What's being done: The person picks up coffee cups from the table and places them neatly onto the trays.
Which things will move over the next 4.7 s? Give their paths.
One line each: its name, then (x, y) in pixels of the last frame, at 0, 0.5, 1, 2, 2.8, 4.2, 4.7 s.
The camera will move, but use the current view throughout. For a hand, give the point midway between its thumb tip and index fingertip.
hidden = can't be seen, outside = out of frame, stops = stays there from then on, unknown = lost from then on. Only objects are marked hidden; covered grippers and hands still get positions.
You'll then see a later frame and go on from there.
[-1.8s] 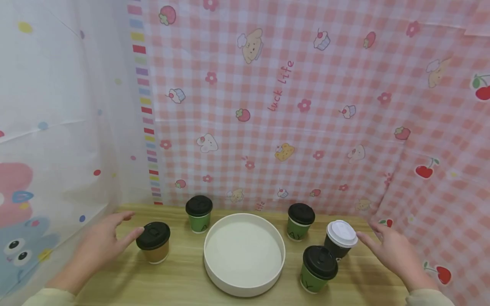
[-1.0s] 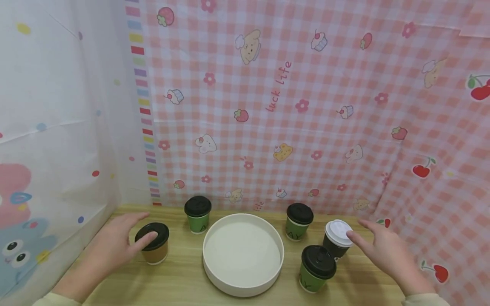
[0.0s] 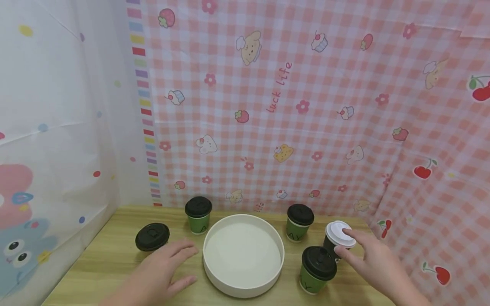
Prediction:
left hand: (200, 258) (219, 273) (222, 278) (224, 285) stops
right hand: (334, 236) (324, 244) (319, 251) (307, 257) (304, 259) (305, 258) (304, 254)

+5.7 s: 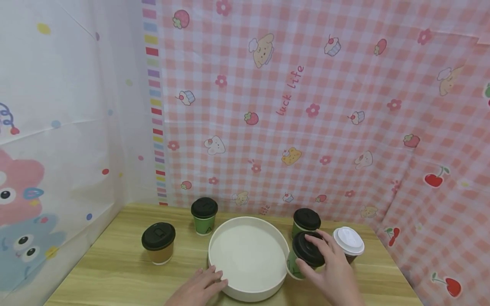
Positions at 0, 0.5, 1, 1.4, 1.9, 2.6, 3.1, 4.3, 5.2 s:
green paper cup with black lid: (306, 255) (293, 253) (279, 254) (270, 258) (263, 263) (258, 268) (259, 269) (261, 269) (276, 260)
right hand: (297, 243) (284, 242) (272, 245) (264, 248) (257, 254) (252, 258) (251, 259) (260, 257) (276, 267)

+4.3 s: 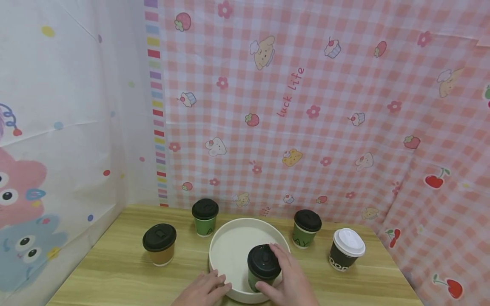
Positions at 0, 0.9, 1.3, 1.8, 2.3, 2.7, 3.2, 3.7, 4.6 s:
green paper cup with black lid: (263, 269) (279, 251) stops
left hand: (231, 293) (236, 296) (240, 295) (249, 304) (263, 305) (271, 304) (236, 292) (221, 288) (221, 288)
right hand: (261, 258) (277, 268) (280, 273) (287, 276) (291, 278) (300, 278) (322, 275) (348, 261) (338, 235)

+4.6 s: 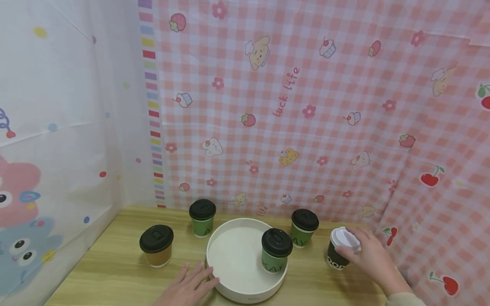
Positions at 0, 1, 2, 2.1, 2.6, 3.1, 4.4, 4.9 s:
black paper cup with white lid: (343, 248) (342, 248) (343, 248) (343, 249) (349, 250) (348, 251) (342, 264) (336, 271)
right hand: (335, 234) (332, 236) (333, 237) (333, 237) (339, 238) (338, 240) (332, 254) (327, 262)

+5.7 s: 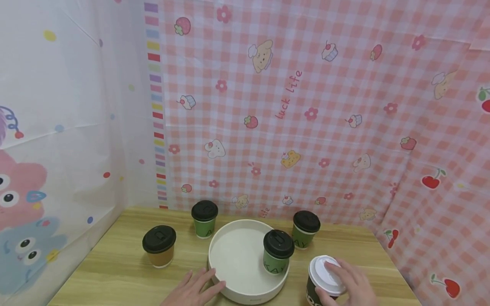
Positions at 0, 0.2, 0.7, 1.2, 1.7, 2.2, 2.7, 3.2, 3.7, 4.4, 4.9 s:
black paper cup with white lid: (326, 281) (322, 282) (313, 282) (297, 275) (274, 269) (263, 263) (258, 266) (256, 269) stops
right hand: (316, 272) (312, 273) (302, 273) (288, 268) (266, 260) (255, 254) (250, 256) (249, 261) stops

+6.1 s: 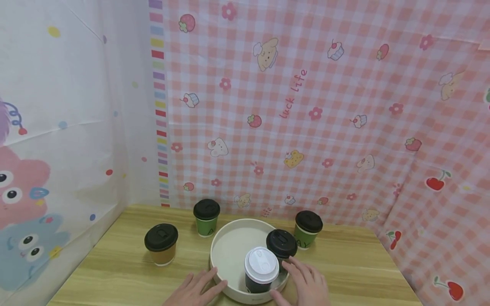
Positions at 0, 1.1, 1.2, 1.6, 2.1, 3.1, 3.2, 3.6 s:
right hand: (273, 271) (308, 272) (310, 271) (316, 267) (319, 259) (314, 229) (313, 227) (306, 219)

